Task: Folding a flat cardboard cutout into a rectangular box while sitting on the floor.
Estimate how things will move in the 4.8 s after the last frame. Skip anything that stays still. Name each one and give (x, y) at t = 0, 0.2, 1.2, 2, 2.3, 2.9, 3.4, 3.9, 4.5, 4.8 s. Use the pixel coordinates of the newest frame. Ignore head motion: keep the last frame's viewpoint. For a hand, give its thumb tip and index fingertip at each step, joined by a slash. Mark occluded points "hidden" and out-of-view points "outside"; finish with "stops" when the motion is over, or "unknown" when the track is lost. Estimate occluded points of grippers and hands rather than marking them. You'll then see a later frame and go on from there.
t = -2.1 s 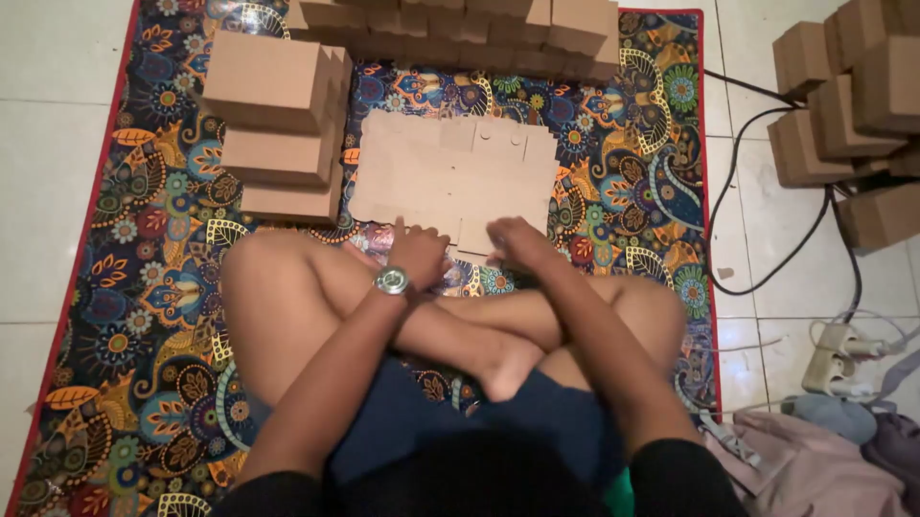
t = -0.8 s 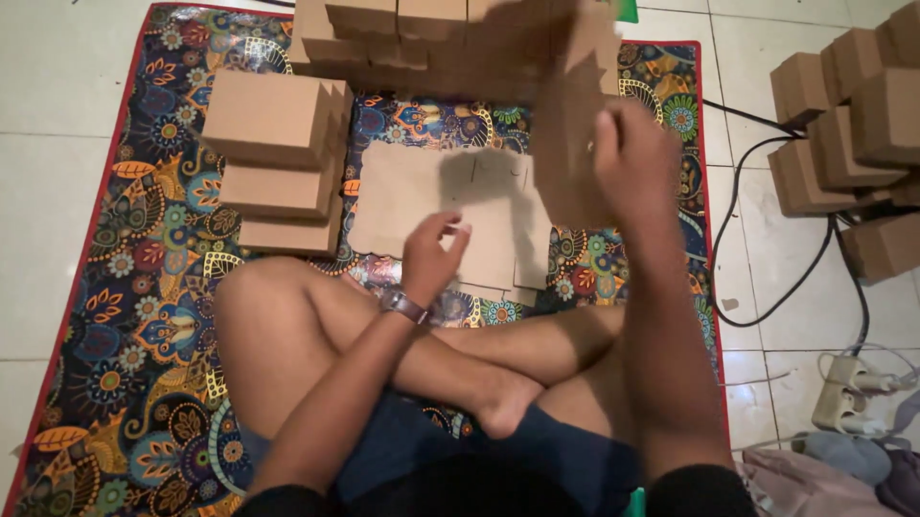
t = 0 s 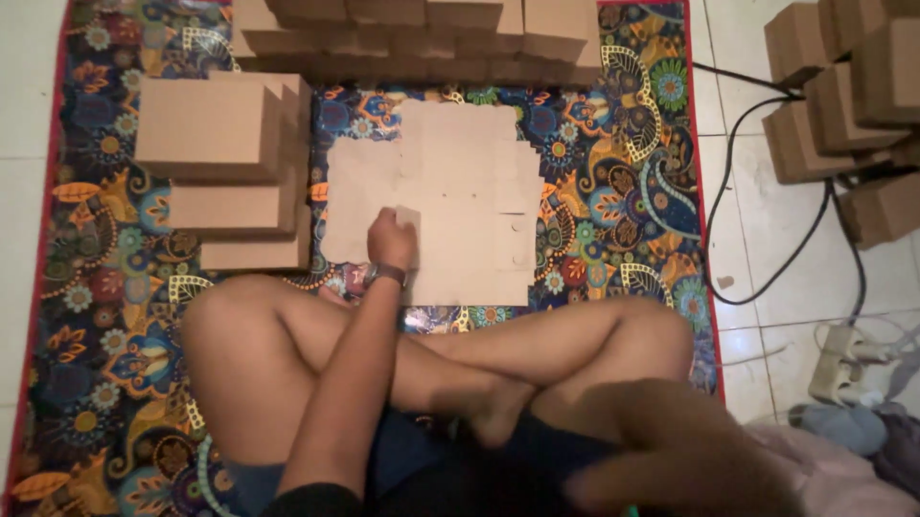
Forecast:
brown cardboard box cutout: (463, 203) (466, 204) (462, 204) (459, 201) (457, 197) (457, 189) (456, 197) (456, 217) stops
left hand: (404, 230)/(397, 219) (403, 230)/(401, 219) (405, 223)/(404, 213) (439, 259)/(442, 244) (430, 237)/(422, 222) (433, 267)/(439, 246) (430, 255)/(442, 238) (426, 258)/(435, 244) (429, 225)/(423, 210) (461, 228)/(443, 228)
right hand: (585, 495)/(563, 480) (615, 332)/(580, 313) (512, 249)/(527, 231) (487, 260)/(475, 236) (519, 242)/(515, 222) (496, 282)/(486, 248) (487, 289)/(473, 232) (480, 263)/(480, 239) (483, 224)/(491, 213) (484, 232)/(488, 227)

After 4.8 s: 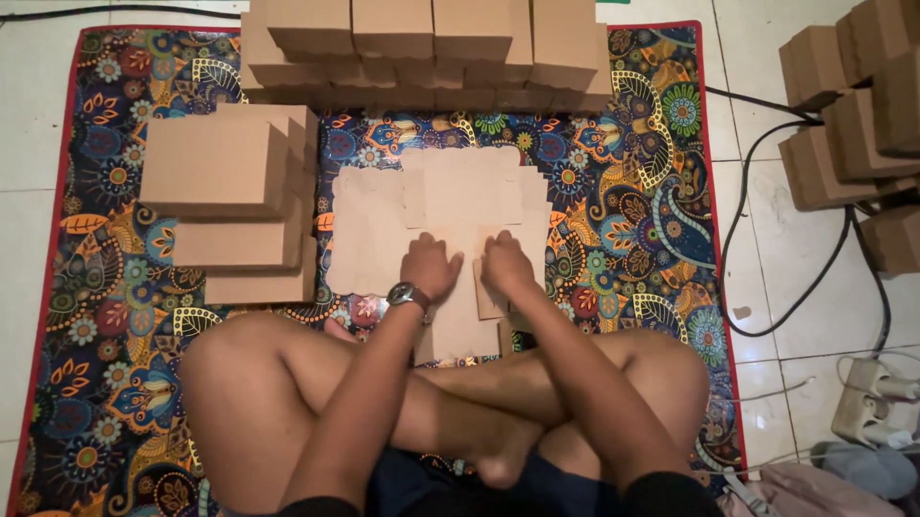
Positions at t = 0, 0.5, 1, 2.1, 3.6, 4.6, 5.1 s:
brown cardboard box cutout: (461, 247) (458, 252) (458, 252) (458, 254) (459, 224) (454, 227) (464, 227)
left hand: (460, 256)/(443, 255) (432, 242)/(426, 247) (426, 214)/(420, 202) (421, 183)/(421, 169) (437, 310)/(437, 304) (438, 310)/(446, 259) (443, 295)/(437, 305)
right hand: (485, 259)/(489, 252) (494, 246)/(492, 245) (489, 220)/(493, 200) (476, 185)/(479, 161) (483, 314)/(485, 311) (479, 296)/(471, 258) (468, 299)/(471, 286)

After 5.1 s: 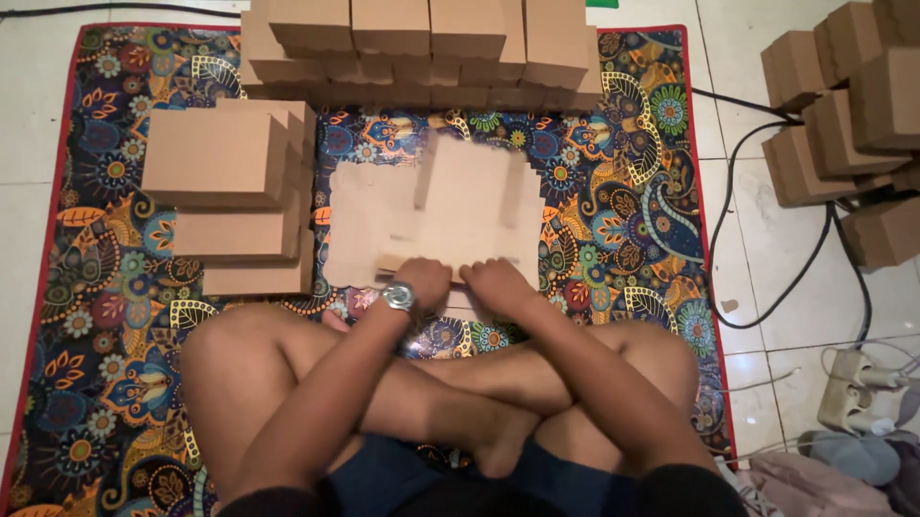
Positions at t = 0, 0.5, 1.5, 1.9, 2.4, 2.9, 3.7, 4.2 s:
brown cardboard box cutout: (463, 215) (465, 228) (463, 253) (461, 253) (459, 266) (469, 261) (473, 251) (487, 251)
left hand: (443, 282)/(437, 293) (436, 283)/(451, 231) (435, 239)/(419, 202) (428, 202)/(398, 170) (417, 215)/(433, 202) (435, 213)/(438, 204) (445, 252)/(457, 245) (446, 233)/(454, 227)
right hand: (467, 286)/(470, 274) (488, 274)/(480, 236) (508, 235)/(521, 209) (511, 226)/(508, 211) (506, 226)/(496, 207) (507, 210)/(508, 201) (485, 251)/(459, 210) (562, 234)/(561, 226)

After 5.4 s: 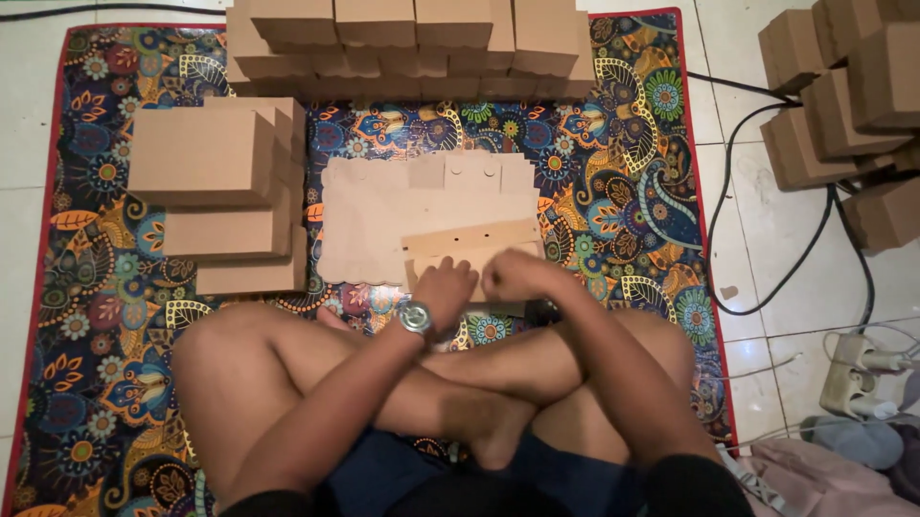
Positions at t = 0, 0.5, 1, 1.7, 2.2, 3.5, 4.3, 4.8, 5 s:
brown cardboard box cutout: (471, 258) (483, 250) (478, 252) (479, 264) (466, 230) (487, 213) stops
left hand: (461, 287)/(468, 282) (465, 264)/(479, 253) (470, 305)/(480, 282) (450, 326)/(482, 283) (402, 203)/(395, 177) (427, 250)/(419, 249) (445, 256)/(441, 262) (446, 263)/(441, 268) (450, 263)/(442, 266)
right hand: (492, 295)/(498, 295) (470, 298)/(474, 304) (476, 260)/(476, 261) (524, 257)/(536, 248) (521, 232)/(522, 212) (460, 267)/(462, 268) stops

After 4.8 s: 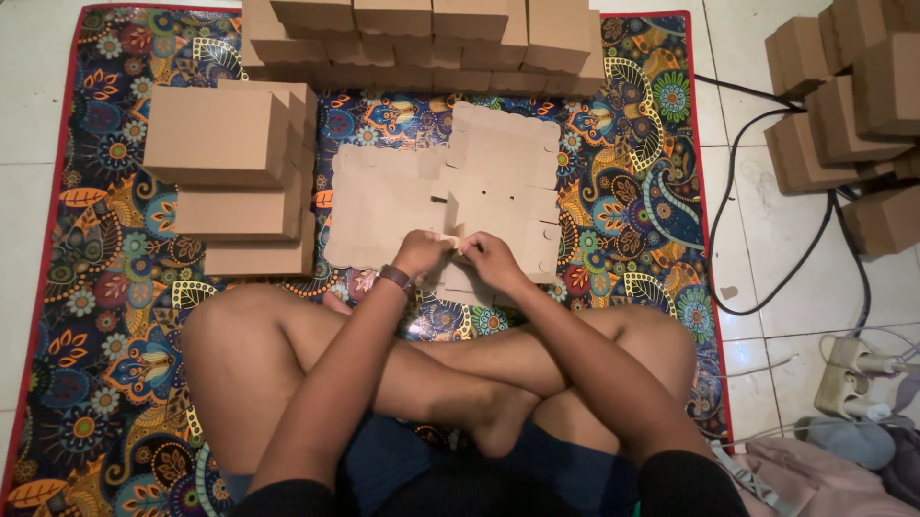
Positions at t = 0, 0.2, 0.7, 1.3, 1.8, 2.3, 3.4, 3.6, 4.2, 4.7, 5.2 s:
brown cardboard box cutout: (497, 200) (498, 200) (500, 202) (500, 202) (466, 182) (460, 180) (455, 183) (457, 188) (466, 198) (507, 216) (498, 203)
left hand: (452, 248)/(447, 254) (456, 248)/(447, 252) (468, 252)/(454, 256) (469, 249)/(461, 248) (402, 215)/(400, 210) (470, 229)/(466, 227) (468, 242)/(478, 231) (467, 252)/(482, 242) (444, 203)/(412, 198) (507, 264)/(502, 211) (462, 212)/(461, 216)
right hand: (463, 250)/(462, 253) (460, 251)/(463, 252) (463, 252)/(462, 246) (464, 266)/(459, 266) (511, 241)/(520, 238) (503, 231)/(512, 223) (481, 240)/(494, 232) (475, 247)/(482, 243) (505, 257)/(512, 239) (525, 194)/(525, 191) (484, 219)/(488, 208)

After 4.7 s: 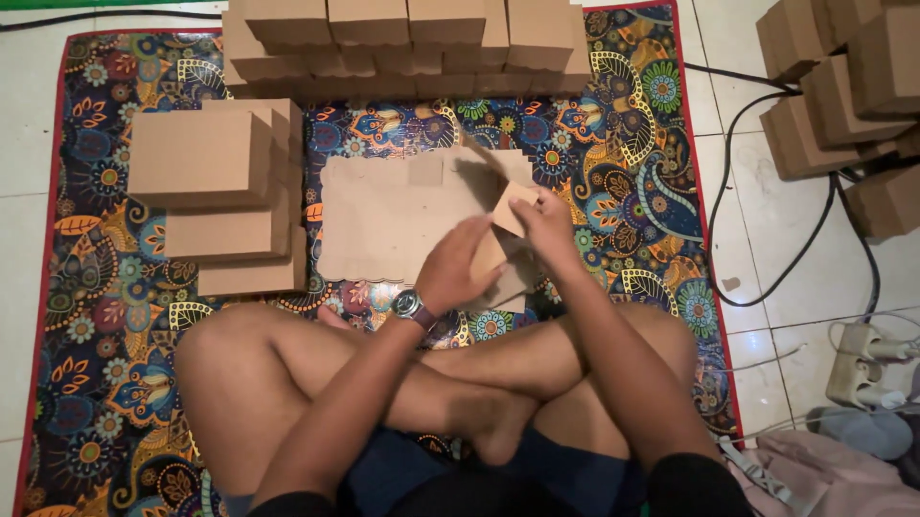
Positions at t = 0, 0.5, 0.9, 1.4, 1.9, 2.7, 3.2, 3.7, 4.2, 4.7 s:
brown cardboard box cutout: (497, 223) (489, 209) (487, 212) (488, 214) (486, 216) (414, 213) (398, 224) (426, 228) stops
left hand: (500, 272)/(492, 218) (452, 221)/(452, 225) (448, 230)/(448, 231) (476, 238)/(463, 236) (456, 232)/(447, 219) (463, 213)/(442, 249) (435, 223)/(433, 234) (458, 245)/(457, 247) (462, 247)/(462, 249) (466, 252)/(464, 242)
right hand: (515, 199)/(515, 196) (475, 226)/(480, 214) (466, 234)/(464, 230) (473, 235)/(471, 228) (474, 238)/(474, 234) (466, 247)/(469, 223) (452, 256)/(456, 254) (471, 239)/(478, 230) (473, 242)/(482, 232) (478, 241)/(478, 235)

